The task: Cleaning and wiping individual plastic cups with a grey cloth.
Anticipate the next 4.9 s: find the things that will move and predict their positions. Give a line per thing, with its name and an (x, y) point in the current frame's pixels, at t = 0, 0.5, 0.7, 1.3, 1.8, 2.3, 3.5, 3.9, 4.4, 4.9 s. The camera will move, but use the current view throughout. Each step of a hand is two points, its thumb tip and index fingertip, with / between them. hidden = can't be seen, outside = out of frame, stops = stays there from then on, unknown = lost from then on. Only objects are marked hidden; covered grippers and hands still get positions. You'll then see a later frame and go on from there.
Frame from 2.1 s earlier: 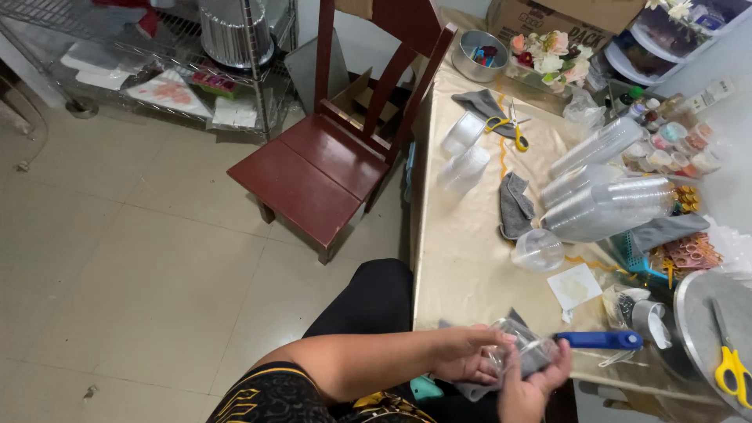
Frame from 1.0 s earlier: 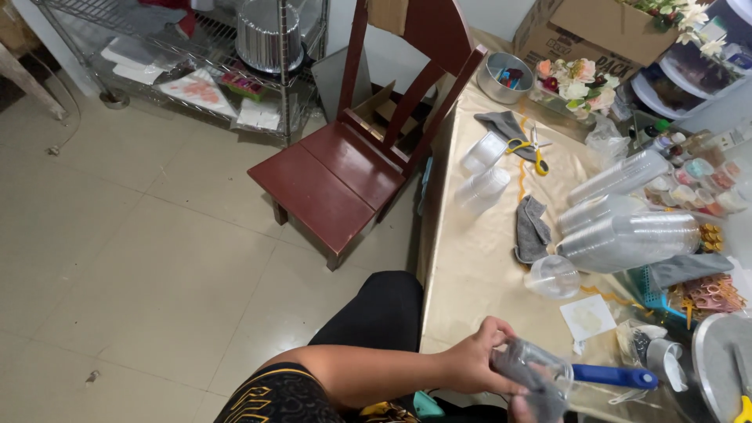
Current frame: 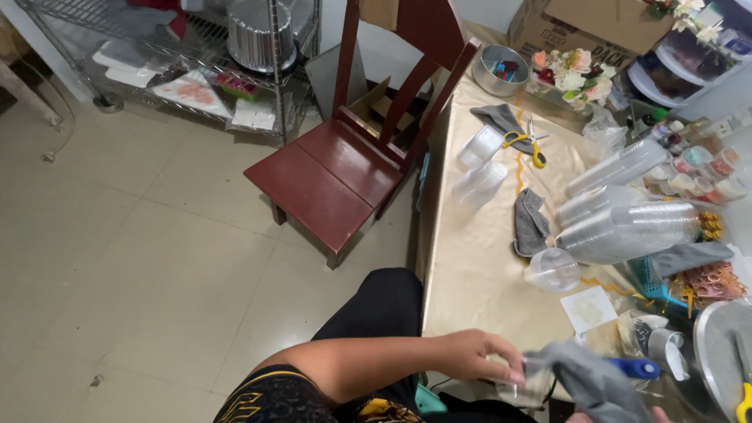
clear plastic cup: (522, 378) (517, 332) (521, 335) (525, 332) hidden hidden hidden outside (507, 395) outside
grey wiping cloth: (519, 382) (514, 368) (528, 362) (532, 383) (510, 338) (524, 376) (551, 409) outside (503, 417) outside
left hand: (515, 382)/(513, 382) (520, 334)/(530, 350) (522, 353)/(522, 362) (527, 338)/(507, 356) (490, 277)/(504, 294) (522, 363)/(533, 393) outside outside (529, 322)/(507, 355) outside

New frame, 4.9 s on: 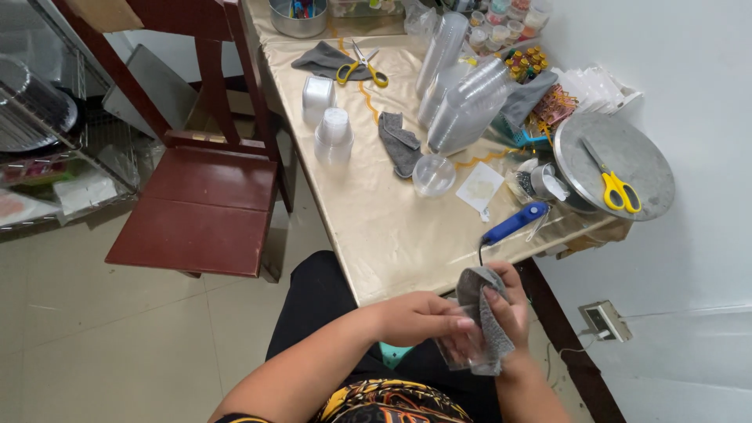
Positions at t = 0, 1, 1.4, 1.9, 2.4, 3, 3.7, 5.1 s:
clear plastic cup: (461, 341) (521, 338) (469, 253) hidden hidden (450, 266) hidden (480, 335)
grey wiping cloth: (484, 317) (487, 278) (511, 272) (483, 347) (461, 282) (465, 315) (444, 281) (480, 340)
left hand: (466, 321)/(470, 345) (496, 379)/(543, 372) (504, 309)/(498, 248) (460, 358)/(454, 351) (432, 275)/(424, 287) (448, 290)/(458, 275) (427, 278)/(454, 283) unknown
right hand: (493, 289)/(487, 273) (498, 261)/(474, 269) (524, 315)/(490, 253) (476, 303)/(445, 287) (521, 280)/(515, 271) (504, 287)/(501, 279) (459, 297)/(466, 270) (509, 334)/(495, 325)

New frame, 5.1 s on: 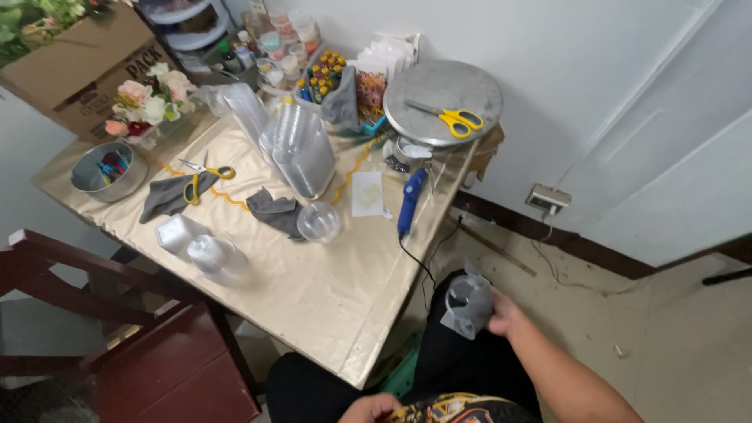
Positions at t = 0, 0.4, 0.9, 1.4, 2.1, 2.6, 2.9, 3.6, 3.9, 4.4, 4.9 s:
clear plastic cup: (465, 301) (452, 305) (369, 352) (362, 358) (351, 341) (380, 350) (354, 316) (358, 322) (358, 287) (314, 276) (390, 336)
grey wiping cloth: (468, 304) (461, 313) (382, 344) (376, 367) (377, 354) (402, 318) (404, 295) (389, 348) (401, 305) (349, 284) (410, 320)
right hand: (485, 281)/(470, 283) (477, 305)/(465, 296) (385, 335)/(379, 330) (396, 394)/(389, 385) (390, 383)/(386, 367) (403, 314)/(404, 298) (417, 312)/(414, 281) (397, 360)/(404, 312) (428, 325)/(424, 299) (520, 267)/(516, 264) (422, 327)/(417, 299)

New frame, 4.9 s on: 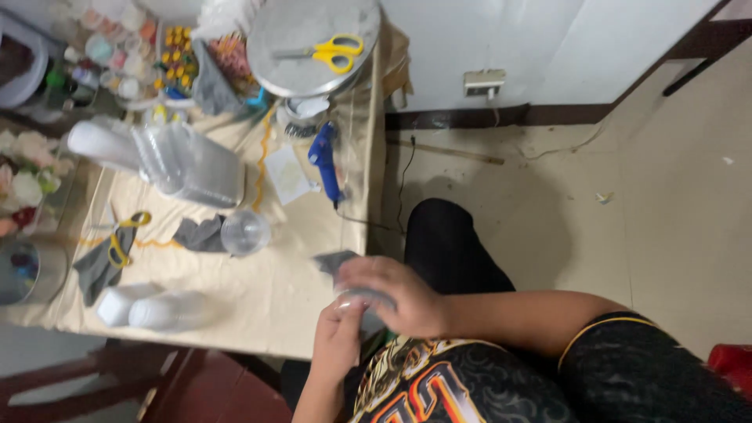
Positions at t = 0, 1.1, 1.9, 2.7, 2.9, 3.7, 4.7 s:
clear plastic cup: (353, 305) hidden (351, 249) (354, 303) (357, 293) (386, 305) (354, 302)
grey wiping cloth: (356, 288) (337, 283) (364, 236) (357, 292) (367, 273) (394, 245) (376, 316)
right hand: (359, 297)/(343, 273) (358, 315)/(346, 291) (393, 267)/(353, 250) (371, 321)/(362, 270) (374, 311)/(370, 245) (391, 228)/(382, 215) (370, 322)/(348, 301)

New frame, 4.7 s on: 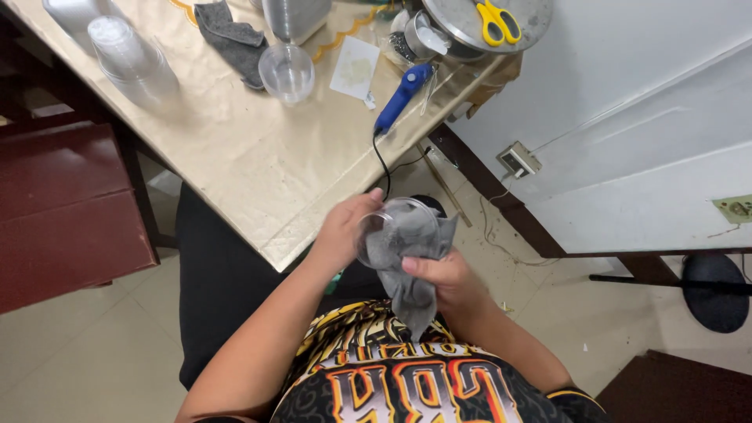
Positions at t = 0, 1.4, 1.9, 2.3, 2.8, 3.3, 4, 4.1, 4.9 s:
clear plastic cup: (390, 234) (420, 218) (450, 269) (396, 262) (419, 236) (429, 226) (419, 212) (417, 221) (391, 196)
grey wiping cloth: (414, 258) (494, 195) (426, 238) (417, 269) (422, 245) (431, 238) (432, 234) (450, 237) (491, 209)
left hand: (376, 194)/(386, 211) (422, 232)/(436, 225) (413, 290)/(432, 292) (397, 234)/(391, 249) (404, 229)/(409, 208) (412, 261)/(414, 195) (421, 253)/(403, 177) (423, 259)/(410, 192) (392, 217)/(397, 213)
right hand: (412, 259)/(393, 228) (539, 196)/(502, 169) (473, 221)/(427, 215) (440, 285)/(409, 263) (458, 222)/(414, 219) (503, 235)/(428, 206) (409, 255)/(407, 211) (441, 243)/(432, 210) (518, 217)/(498, 197)

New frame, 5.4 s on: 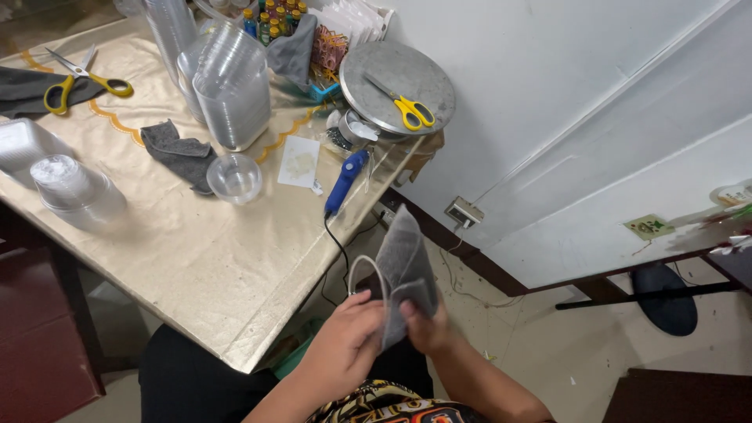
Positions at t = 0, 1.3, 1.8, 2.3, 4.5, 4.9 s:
clear plastic cup: (370, 288) hidden hidden hidden (275, 288) (260, 322)
grey wiping cloth: (405, 276) (382, 325) (383, 304) (378, 291) (292, 290) (273, 327)
left hand: (376, 333)/(394, 313) (383, 365)/(395, 347) (369, 295)/(357, 303) (351, 285)/(345, 308) unknown
right hand: (404, 309)/(390, 282) (380, 297)/(351, 290) (406, 270)/(393, 278) (388, 262)/(379, 273) (300, 300)/(288, 292) (280, 349)/(263, 330)

